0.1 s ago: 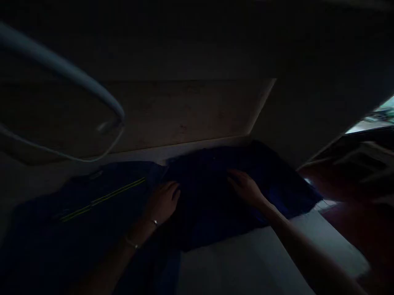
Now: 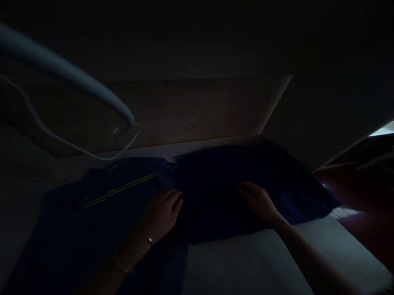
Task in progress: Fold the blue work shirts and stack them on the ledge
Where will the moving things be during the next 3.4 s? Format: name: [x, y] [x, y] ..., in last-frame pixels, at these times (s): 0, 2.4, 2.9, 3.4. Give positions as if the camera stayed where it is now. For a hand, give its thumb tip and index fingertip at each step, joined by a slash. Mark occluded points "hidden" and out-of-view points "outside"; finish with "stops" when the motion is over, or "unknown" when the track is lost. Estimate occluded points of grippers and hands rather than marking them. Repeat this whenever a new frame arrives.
blue work shirt with thin yellow stripes: [105, 225] [155, 272] [158, 234] [154, 247]
left hand: [181, 201]/[183, 193] [75, 207]/[87, 196] unknown
right hand: [237, 188]/[234, 185] [212, 180]/[213, 183] [198, 145]/[198, 144] [222, 162]/[227, 166]

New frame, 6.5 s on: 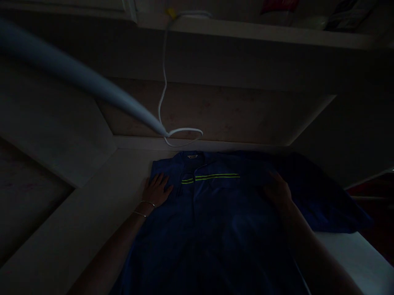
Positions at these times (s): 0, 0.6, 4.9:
blue work shirt with thin yellow stripes: [206, 225] [200, 228] [256, 179]
left hand: [172, 187]/[169, 177] [173, 186]/[170, 177] [213, 178]/[207, 173]
right hand: [265, 178]/[260, 181] [220, 177]/[218, 167] [306, 156]/[304, 152]

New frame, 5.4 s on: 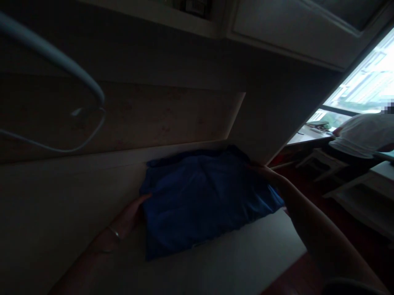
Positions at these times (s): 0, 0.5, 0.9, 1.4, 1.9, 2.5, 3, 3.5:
blue work shirt with thin yellow stripes: [206, 201] [203, 195] [198, 191] [203, 194] [206, 193] stops
left hand: [155, 193]/[160, 194] [156, 162]/[154, 161] [163, 172]/[159, 164] [186, 241]/[185, 216] outside outside outside/[70, 284] [156, 200]/[154, 197]

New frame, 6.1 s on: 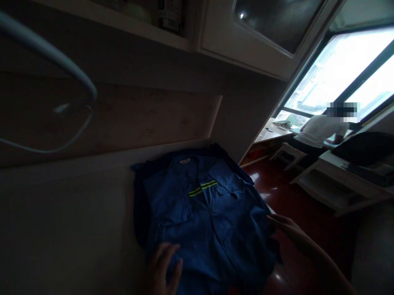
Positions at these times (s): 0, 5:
blue work shirt with thin yellow stripes: [209, 225] outside
navy work shirt with wide reflective band: [143, 201] [180, 251]
right hand: [268, 220]/[264, 219] [213, 190]/[213, 182]

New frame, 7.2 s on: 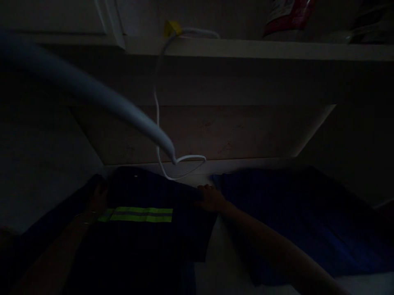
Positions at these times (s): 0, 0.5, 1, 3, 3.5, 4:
navy work shirt with wide reflective band: [132, 238] [139, 230] stops
navy work shirt with wide reflective band: [299, 221] [299, 221] [302, 228] outside outside outside
left hand: [106, 196]/[109, 187] [175, 226]/[175, 218] [238, 216]/[237, 216] [308, 290]/[302, 265] unknown
right hand: [194, 202]/[196, 189] [225, 180]/[218, 175] [275, 184]/[272, 183] outside unknown

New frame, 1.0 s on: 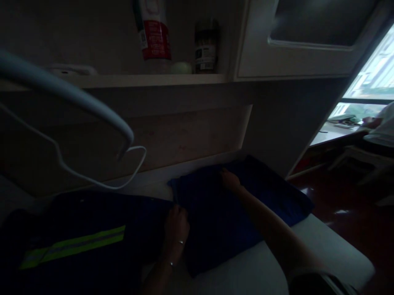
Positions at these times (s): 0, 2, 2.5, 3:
navy work shirt with wide reflective band: [240, 209] [250, 261] [242, 272] [235, 281]
left hand: [187, 213]/[188, 213] [229, 261]/[228, 241] unknown
right hand: [220, 176]/[220, 176] [298, 236]/[296, 215] unknown

